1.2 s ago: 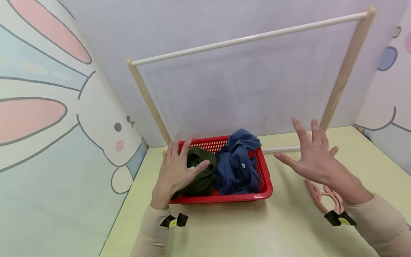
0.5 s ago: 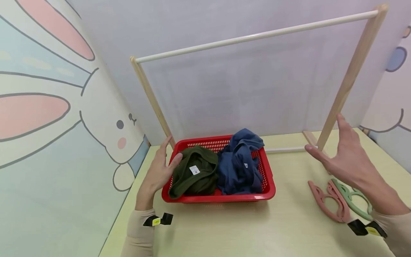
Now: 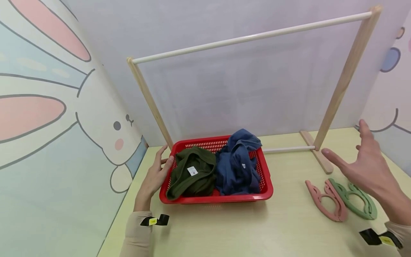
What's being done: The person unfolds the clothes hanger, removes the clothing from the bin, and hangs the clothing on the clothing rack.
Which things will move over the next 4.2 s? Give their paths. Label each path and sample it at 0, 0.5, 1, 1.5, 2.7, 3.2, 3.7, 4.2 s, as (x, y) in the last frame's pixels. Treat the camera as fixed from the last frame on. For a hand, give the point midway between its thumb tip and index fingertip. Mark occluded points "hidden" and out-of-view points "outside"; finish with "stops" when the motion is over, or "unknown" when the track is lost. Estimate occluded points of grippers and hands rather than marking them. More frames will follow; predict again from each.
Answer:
green folding clothes hanger: (358, 203) (358, 203) (358, 203) (358, 203) (356, 196) (356, 196) (358, 195) (355, 181)
right hand: (349, 138) (365, 146) (374, 156) (379, 170) (360, 192) (362, 197) (362, 197) (357, 183)

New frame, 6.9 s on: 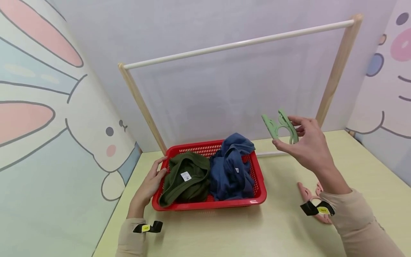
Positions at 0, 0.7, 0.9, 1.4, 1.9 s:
green folding clothes hanger: (283, 130) (283, 130) (282, 130) (276, 131) (271, 133)
left hand: (165, 164) (161, 153) (169, 146) (207, 132) (230, 128)
right hand: (283, 130) (283, 130) (282, 130) (277, 133) (270, 135)

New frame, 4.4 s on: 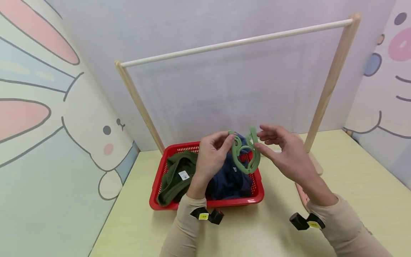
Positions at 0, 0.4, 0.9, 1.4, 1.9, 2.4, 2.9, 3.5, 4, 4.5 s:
green folding clothes hanger: (245, 156) (246, 159) (244, 162) (236, 159) (232, 155) (231, 154) (231, 154) (233, 153) (239, 145) (245, 133)
left hand: (237, 138) (241, 140) (237, 138) (219, 129) (211, 126) (207, 124) (208, 124) (209, 125) (209, 125) (207, 134)
right hand: (258, 138) (258, 142) (260, 147) (267, 143) (271, 145) (272, 156) (268, 160) (264, 161) (271, 152) (281, 144)

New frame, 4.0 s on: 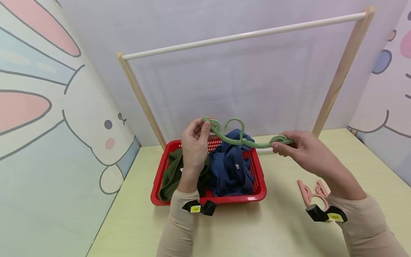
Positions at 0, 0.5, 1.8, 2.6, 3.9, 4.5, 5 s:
green folding clothes hanger: (243, 142) (249, 130) (253, 118) (245, 123) (246, 126) (246, 125) (243, 124)
left hand: (212, 121) (211, 130) (222, 140) (230, 140) (231, 142) (232, 140) (228, 138)
right hand: (275, 150) (286, 142) (286, 133) (278, 138) (280, 134) (285, 129) (293, 127)

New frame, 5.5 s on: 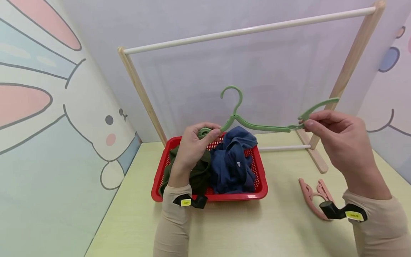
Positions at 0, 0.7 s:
green folding clothes hanger: (235, 116) (226, 114)
left hand: (221, 132) (212, 129)
right hand: (309, 125) (302, 134)

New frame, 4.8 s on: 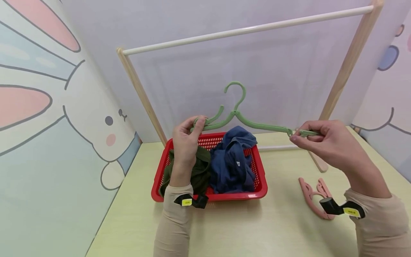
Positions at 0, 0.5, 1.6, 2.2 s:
green folding clothes hanger: (235, 113) (239, 112) (255, 104) (256, 103)
left hand: (205, 119) (197, 118) (191, 129) (194, 135)
right hand: (297, 142) (303, 140) (320, 134) (321, 133)

